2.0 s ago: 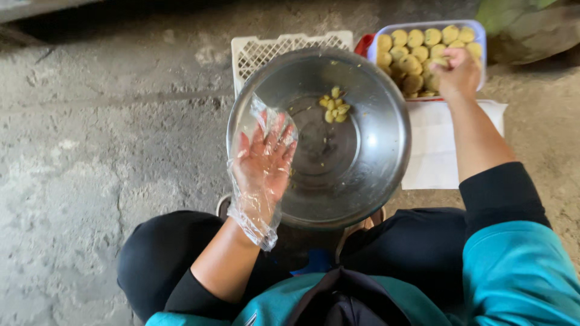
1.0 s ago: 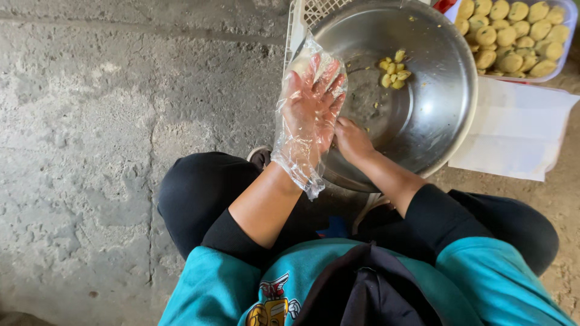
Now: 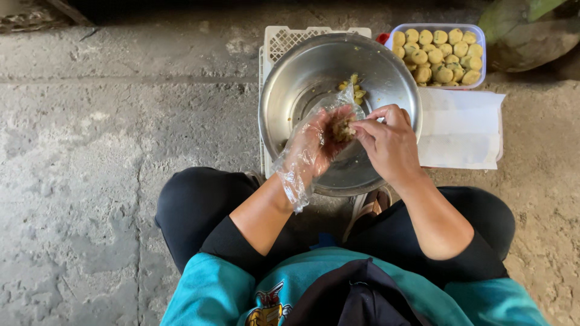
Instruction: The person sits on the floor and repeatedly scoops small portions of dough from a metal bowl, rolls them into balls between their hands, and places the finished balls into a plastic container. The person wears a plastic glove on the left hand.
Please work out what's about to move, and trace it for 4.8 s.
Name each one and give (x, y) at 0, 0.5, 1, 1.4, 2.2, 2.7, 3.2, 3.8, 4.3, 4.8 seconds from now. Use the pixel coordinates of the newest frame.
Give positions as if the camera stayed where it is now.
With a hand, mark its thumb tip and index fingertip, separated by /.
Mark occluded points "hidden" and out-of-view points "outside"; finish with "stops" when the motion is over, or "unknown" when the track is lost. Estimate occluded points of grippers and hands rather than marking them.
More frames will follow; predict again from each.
round yellow dough ball: (343, 130) (377, 121) (415, 110) (361, 125) (388, 121) (389, 118) hidden hidden hidden hidden
left hand: (320, 109)/(345, 110) (330, 113)/(358, 114) (349, 119)/(359, 109) (345, 127)/(352, 124) (333, 141)/(340, 129) (332, 118)/(336, 104) (323, 113)/(336, 108) (339, 109)/(369, 113) (296, 157)/(300, 119) (354, 126)/(372, 129)
right hand: (354, 130)/(354, 122) (345, 120)/(346, 107) (435, 75)/(415, 99) (371, 115)/(359, 113) (381, 121)/(373, 116) (421, 89)/(391, 107) (437, 81)/(416, 118) (357, 135)/(346, 122) (317, 166)/(308, 121) (333, 126)/(325, 95)

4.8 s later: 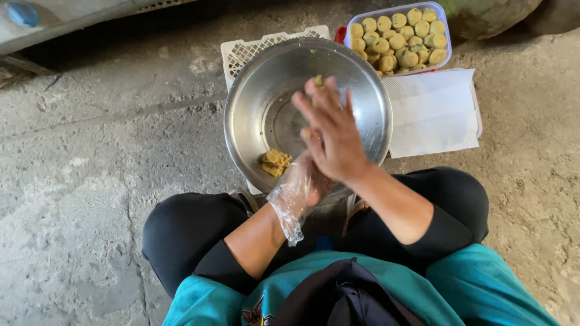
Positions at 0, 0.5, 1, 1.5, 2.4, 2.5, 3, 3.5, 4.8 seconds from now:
round yellow dough ball: hidden hidden (295, 162) (413, 51) hidden hidden hidden hidden hidden
left hand: (322, 132)/(343, 130) (289, 147)/(306, 114) (261, 116)/(293, 96) (244, 130)/(266, 113) (219, 124)/(239, 103) (221, 124)/(242, 103) (227, 121)/(247, 103) (291, 128)/(317, 124) (246, 116)/(269, 104)
right hand: (293, 141)/(281, 111) (299, 161)/(274, 131) (295, 172)/(292, 158) (407, 54)/(415, 42) (291, 172)/(284, 153) (294, 166)/(285, 156) (306, 142)/(303, 142) (309, 126)/(315, 126) (301, 170)/(300, 155)

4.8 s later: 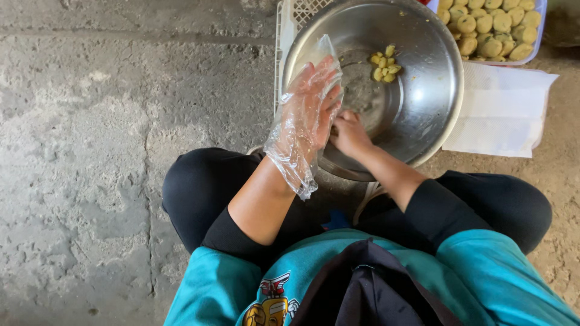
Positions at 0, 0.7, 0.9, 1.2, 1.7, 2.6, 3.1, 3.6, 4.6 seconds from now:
crumbly yellow dough lump: hidden (341, 131) (377, 115) (388, 129) (375, 125) (361, 122) (381, 122) hidden hidden
left hand: (307, 68)/(330, 60) (305, 68)/(323, 59) (340, 87)/(355, 90) (349, 97)/(382, 102) (322, 78)/(331, 62) (324, 78)/(329, 61) (321, 73)/(329, 55) (327, 66)/(337, 47) (310, 65)/(323, 48)
right hand: (330, 140)/(332, 124) (351, 120)/(343, 122) (379, 107)/(377, 98) (392, 118)/(387, 103) (341, 115)/(340, 114) (351, 130)/(348, 118) (378, 105)/(368, 105) (409, 83)/(396, 116) (380, 114)/(381, 111)

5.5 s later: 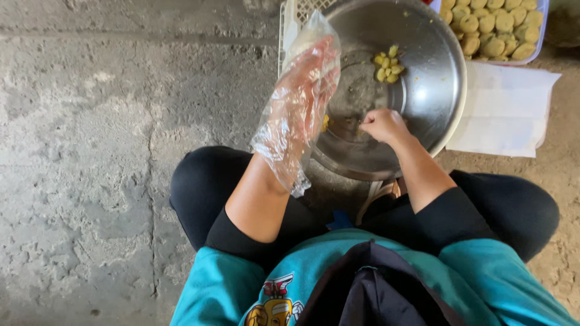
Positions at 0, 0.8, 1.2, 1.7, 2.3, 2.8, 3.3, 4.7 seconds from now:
small oval dough lump: hidden hidden (345, 110) (336, 122) (372, 125) (382, 118) (397, 107) (476, 102)
left hand: (316, 51)/(329, 39) (321, 50)/(333, 37) (319, 51)/(330, 37) (327, 51)/(334, 36) (325, 51)/(334, 35) (373, 102)/(376, 93) (370, 95)/(368, 93) (336, 65)/(342, 44)
right hand: (358, 125)/(363, 126) (329, 124)/(329, 116) (349, 109)/(345, 101) (339, 130)/(342, 116) (375, 91)/(367, 106) (442, 67)/(414, 89) (374, 112)/(378, 92) (494, 49)/(475, 86)

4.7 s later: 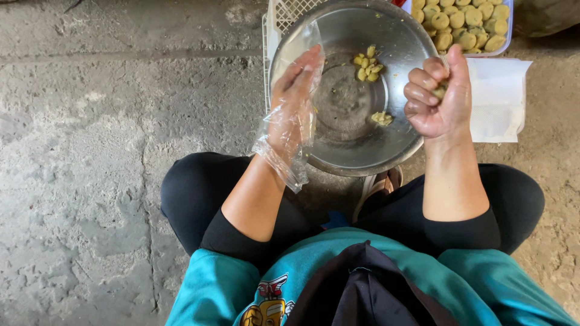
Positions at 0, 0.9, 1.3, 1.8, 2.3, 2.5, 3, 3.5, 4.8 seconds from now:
small oval dough lump: (440, 91) (346, 149) stops
small yellow dough lump: hidden hidden hidden (336, 88) (344, 90) (364, 83) (382, 88) (374, 88) (351, 104)
left hand: (312, 67)/(317, 48) (298, 66)/(306, 48) (305, 77)/(304, 56) (326, 86)/(329, 79) (332, 84)/(327, 78) (326, 79)/(325, 75) (313, 81)/(313, 68) (310, 84)/(316, 59) (303, 83)/(307, 60)
right hand: (456, 43)/(442, 78) (322, 131)/(316, 118) (322, 115)/(317, 111) (337, 102)/(338, 79) (338, 96)/(335, 75) (378, 67)/(356, 67) (400, 60)/(382, 84) (394, 59)/(378, 70) (322, 132)/(314, 127)

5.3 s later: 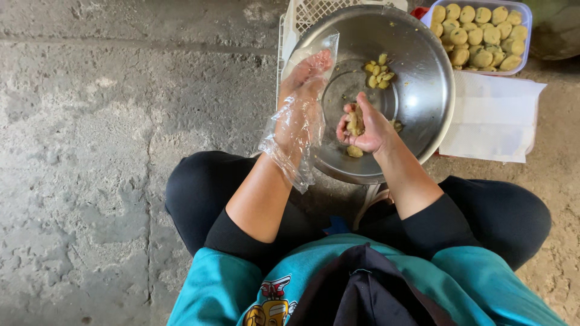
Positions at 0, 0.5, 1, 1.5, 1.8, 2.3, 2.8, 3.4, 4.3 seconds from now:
crumbly yellow dough lump: (397, 126) (397, 126) (397, 126) (397, 126) (397, 126) (397, 126) (397, 126) (381, 124) (391, 110)
speckled yellow dough lump: (354, 121) (399, 125) (398, 107) (378, 115) (370, 115) (349, 93) hidden hidden hidden
left hand: (321, 80)/(326, 56) (334, 86)/(337, 67) (367, 115)/(373, 107) (363, 111)/(356, 98) (362, 111)/(360, 101) (337, 94)/(342, 87) (331, 77)/(332, 58) (322, 75)/(326, 60) (351, 105)/(353, 100)
right hand: (358, 96)/(352, 113) (418, 76)/(400, 115) (413, 89)/(406, 94) (370, 125)/(368, 100) (377, 117)/(373, 103) (386, 106)/(376, 93) (409, 92)/(403, 99) (378, 130)/(382, 119) (390, 96)/(378, 97)

